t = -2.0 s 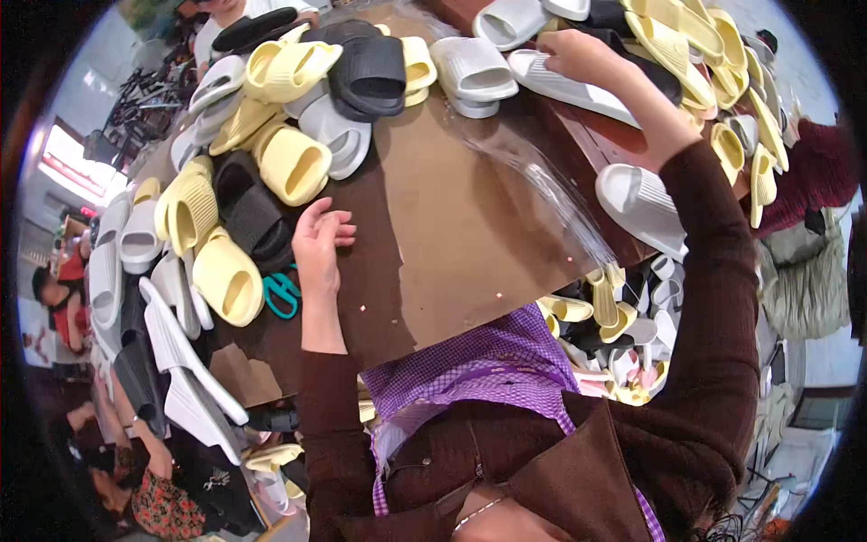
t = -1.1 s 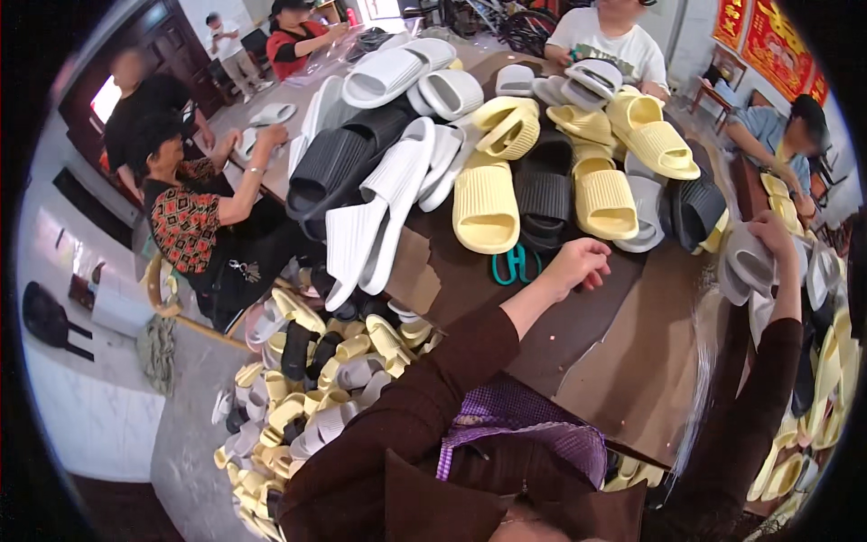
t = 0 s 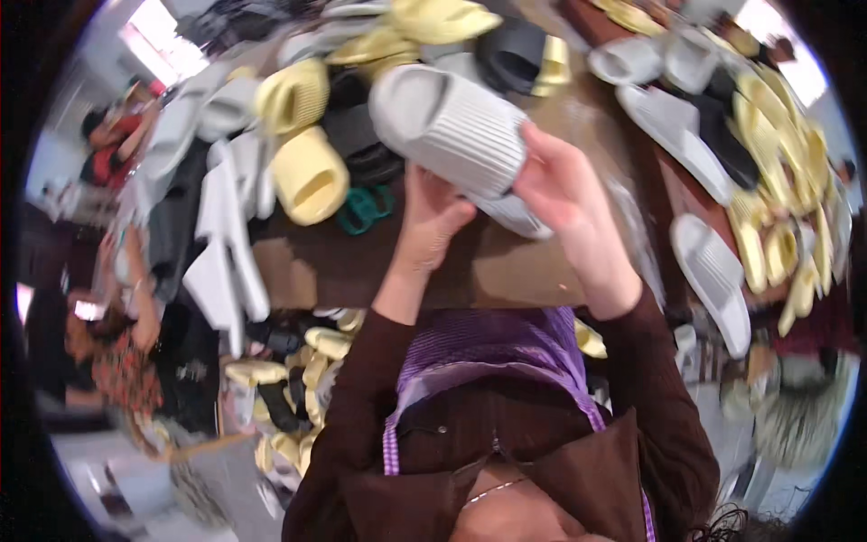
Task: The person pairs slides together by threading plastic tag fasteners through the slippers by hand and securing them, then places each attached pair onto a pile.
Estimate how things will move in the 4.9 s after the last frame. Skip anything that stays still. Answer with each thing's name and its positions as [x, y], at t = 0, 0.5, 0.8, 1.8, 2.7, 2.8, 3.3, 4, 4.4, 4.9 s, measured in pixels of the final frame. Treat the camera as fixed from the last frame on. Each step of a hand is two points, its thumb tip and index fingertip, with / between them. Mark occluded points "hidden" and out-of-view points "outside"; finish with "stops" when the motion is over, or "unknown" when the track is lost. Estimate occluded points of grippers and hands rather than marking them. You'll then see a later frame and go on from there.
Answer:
light grey ribbed slide: [450, 129] [407, 182] [387, 181] [516, 218] [459, 196] [396, 212] [464, 226] [481, 256] stops
light grey ribbed slide: [515, 214] [489, 257] [473, 239] [565, 140] [555, 123] [556, 144] [524, 207] [528, 229] stops
left hand: [477, 206]/[432, 139] [396, 209]/[374, 176] [356, 195]/[361, 170] [505, 277]/[462, 202] [378, 229]/[372, 198] [312, 225]/[305, 201] [412, 109]/[416, 102] [461, 158]/[459, 147] [451, 156]/[449, 144] [609, 152]/[613, 135]
right hand: [525, 124]/[489, 113] [485, 179]/[459, 162] [507, 218]/[481, 198] [618, 105]/[590, 91] [610, 128]/[597, 117] [645, 128]/[629, 111] [539, 123]/[530, 128] [627, 183]/[626, 181] [632, 175]/[632, 173] [621, 163]/[623, 160]

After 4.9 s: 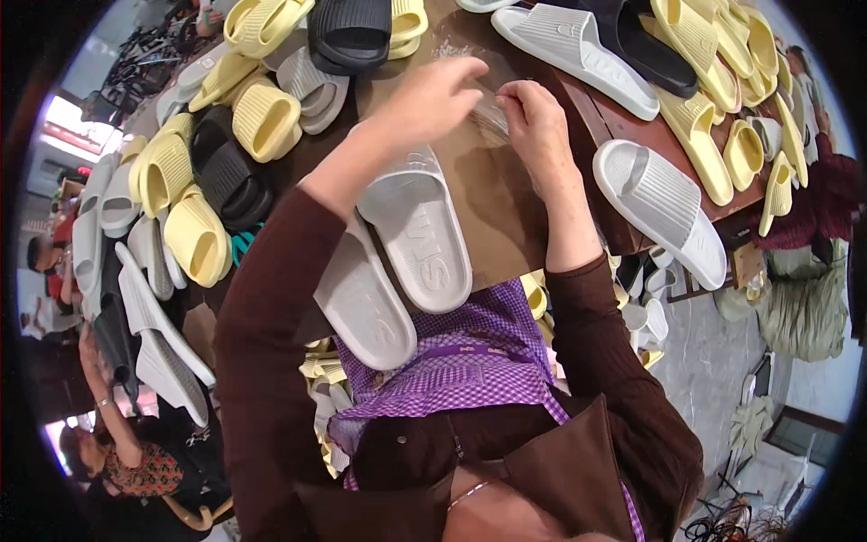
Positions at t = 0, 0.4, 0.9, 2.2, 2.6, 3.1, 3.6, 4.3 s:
clear plastic tag fastener: hidden [452, 82] [269, 65] [401, 342] [388, 289] [383, 252] [347, 209] [310, 162]
left hand: [477, 91]/[479, 69] [441, 78]/[435, 77] [220, 68]/[229, 65] [377, 362]/[379, 355] [376, 335]/[375, 324] [379, 289]/[375, 286] [356, 248]/[357, 240] [354, 235]/[356, 228]
right hand: [505, 98]/[506, 93] [490, 129]/[490, 122] [507, 114]/[509, 112] [445, 316]/[434, 310] [430, 239]/[424, 231] [415, 209]/[401, 196] [429, 112]/[439, 107] [392, 112]/[401, 105]

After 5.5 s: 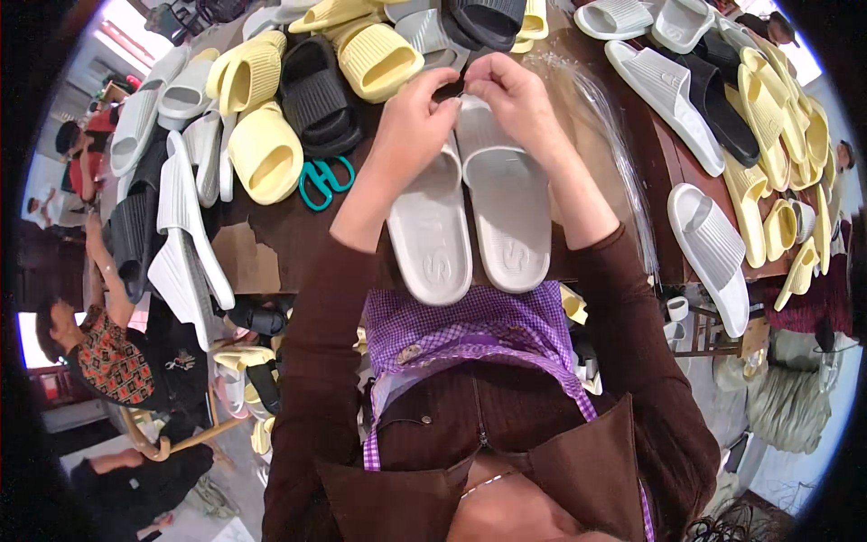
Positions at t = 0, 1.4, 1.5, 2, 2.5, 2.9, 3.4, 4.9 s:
clear plastic tag fastener: [462, 73] [461, 98] [462, 98] [461, 99] [463, 100] [463, 101] [462, 100] hidden
left hand: [451, 104]/[448, 80] [453, 101]/[461, 99] [452, 101]/[460, 100] [453, 103]/[456, 101] [455, 104]/[459, 101] [454, 104]/[462, 106] [453, 102]/[463, 102] [408, 88]/[416, 87]
right hand: [474, 85]/[473, 80] [481, 104]/[476, 97] [483, 105]/[479, 97] [484, 106]/[478, 101] [483, 105]/[477, 102] [482, 105]/[477, 103] [480, 105]/[477, 103] [509, 119]/[509, 111]

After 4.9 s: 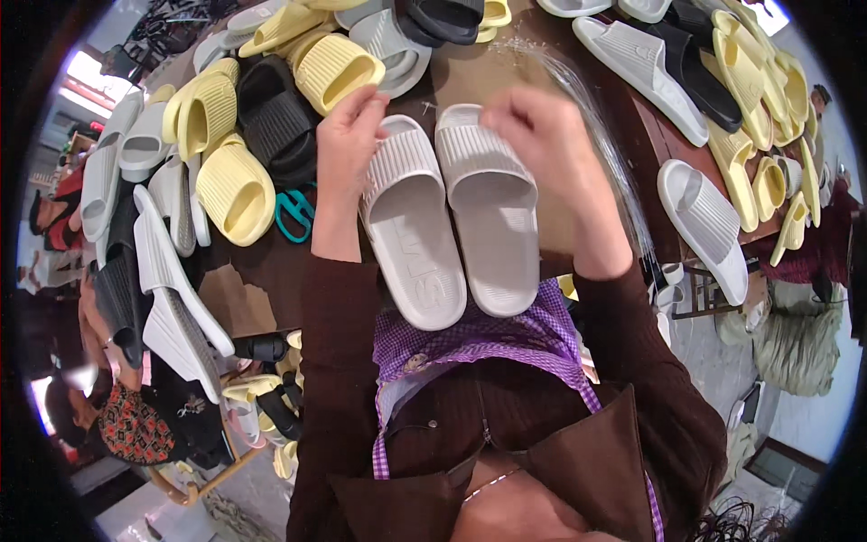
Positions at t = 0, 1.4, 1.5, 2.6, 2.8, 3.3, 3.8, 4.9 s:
light grey ribbed slide: [412, 224] [759, 142] [754, 141] [765, 168] stops
light grey ribbed slide: [490, 210] [777, 189] [775, 186] [784, 196] stops
yellow ribbed slide: [336, 70] [336, 70] [336, 70] [342, 70] [341, 86] [410, 149] [500, 134] [532, 119]
yellow ribbed slide: hidden hidden hidden hidden hidden [332, 74] [332, 74] [352, 131]
left hand: [378, 100]/[386, 97] [368, 121]/[375, 120] [365, 121]/[373, 120] [358, 104]/[373, 101] [356, 129]/[368, 120] [355, 237]/[364, 226] [338, 76]/[332, 86] [313, 91]/[301, 94]
right hand: [492, 123]/[490, 113] [773, 148]/[772, 155] [768, 149]/[766, 156] [770, 82]/[783, 94] [689, 32]/[698, 44] [501, 124]/[490, 84] [487, 161]/[498, 154] [513, 111]/[517, 126]

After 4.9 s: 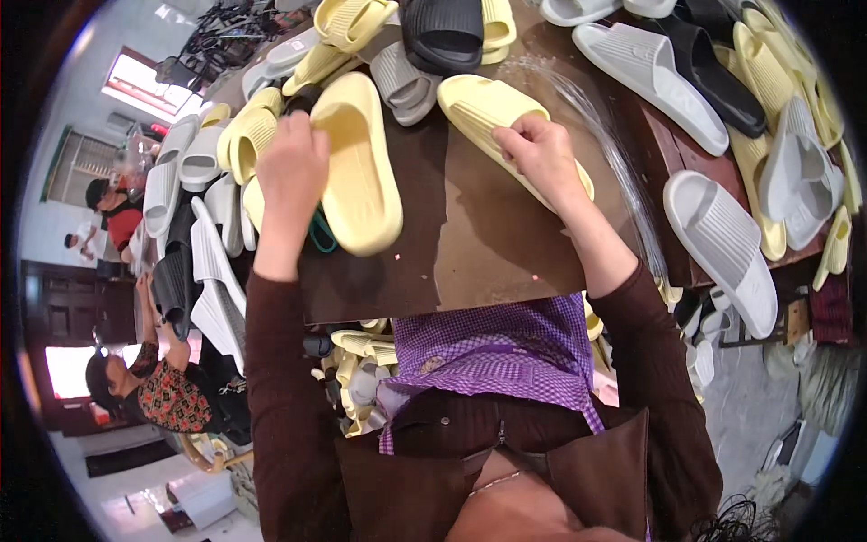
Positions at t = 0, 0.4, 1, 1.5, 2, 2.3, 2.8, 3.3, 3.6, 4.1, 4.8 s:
yellow ribbed slide: [512, 138] [491, 169] [500, 170] stops
yellow ribbed slide: [352, 163] [417, 212] [423, 217] stops
clear plastic tag fastener: hidden hidden hidden hidden [557, 98] [546, 86] [382, 63] [348, 114] [364, 124] [365, 140] [376, 135]
light grey ribbed slide: [721, 249] [721, 249] [721, 249] [721, 249] [721, 249] [721, 249] [721, 249] [721, 249] [721, 249] [721, 249] [805, 120]
left hand: [320, 130]/[311, 133] [381, 191]/[371, 186] [444, 167]/[440, 155] [557, 90]/[547, 86] [552, 71]/[551, 77] [513, 55]/[512, 60] [322, 42]/[309, 64] [341, 132]/[347, 141] [359, 147]/[371, 151] [370, 150]/[380, 152] [374, 149]/[383, 153]
right hand: [499, 132]/[508, 145] [495, 139]/[499, 133] [591, 92]/[591, 90] [596, 88]/[598, 80] [573, 99]/[579, 92] [574, 110]/[578, 106] [580, 106]/[584, 107] [575, 108]/[584, 100] [576, 98]/[584, 85] [764, 119]/[774, 109] [789, 93]/[800, 111]

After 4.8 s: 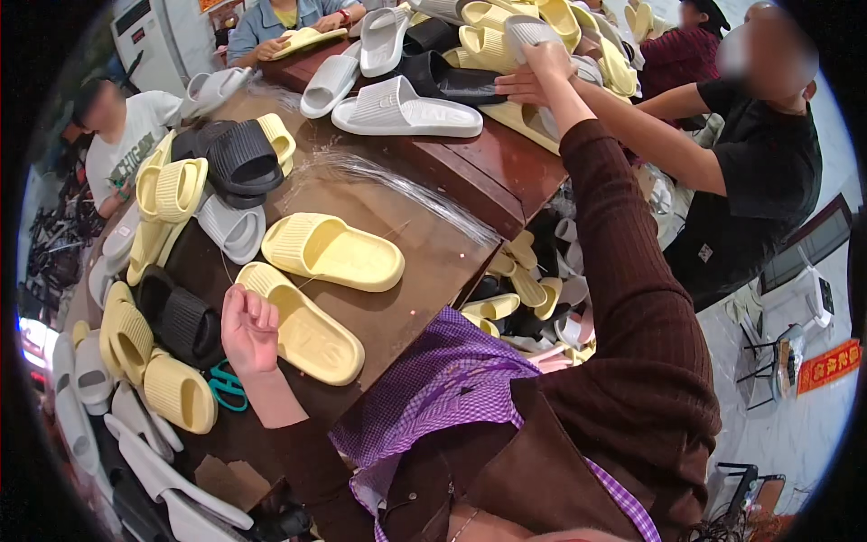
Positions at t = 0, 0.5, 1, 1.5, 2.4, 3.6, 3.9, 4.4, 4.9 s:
clear plastic tag fastener: [229, 278] [227, 280] [213, 280] [227, 283] [229, 282] [235, 302] [333, 358] [406, 351] [391, 339]
light grey ribbed slide: [539, 54] [509, 137] [586, 197] [567, 206] [505, 192] [497, 189] stops
left hand: [232, 291]/[242, 290] [231, 292]/[242, 291] [222, 299]/[232, 300] [230, 296]/[239, 295] [231, 293]/[241, 293] [239, 310]/[250, 306] [298, 375]/[310, 371] [356, 376]/[365, 375] [325, 337]/[335, 335]
right hand: [518, 46]/[534, 52] [571, 119]/[556, 122] [639, 202]/[629, 197] [619, 209]/[610, 205] [532, 204]/[531, 195] [379, 360]/[367, 366] [351, 301]/[338, 324] [397, 269]/[414, 275] [370, 248]/[386, 245]

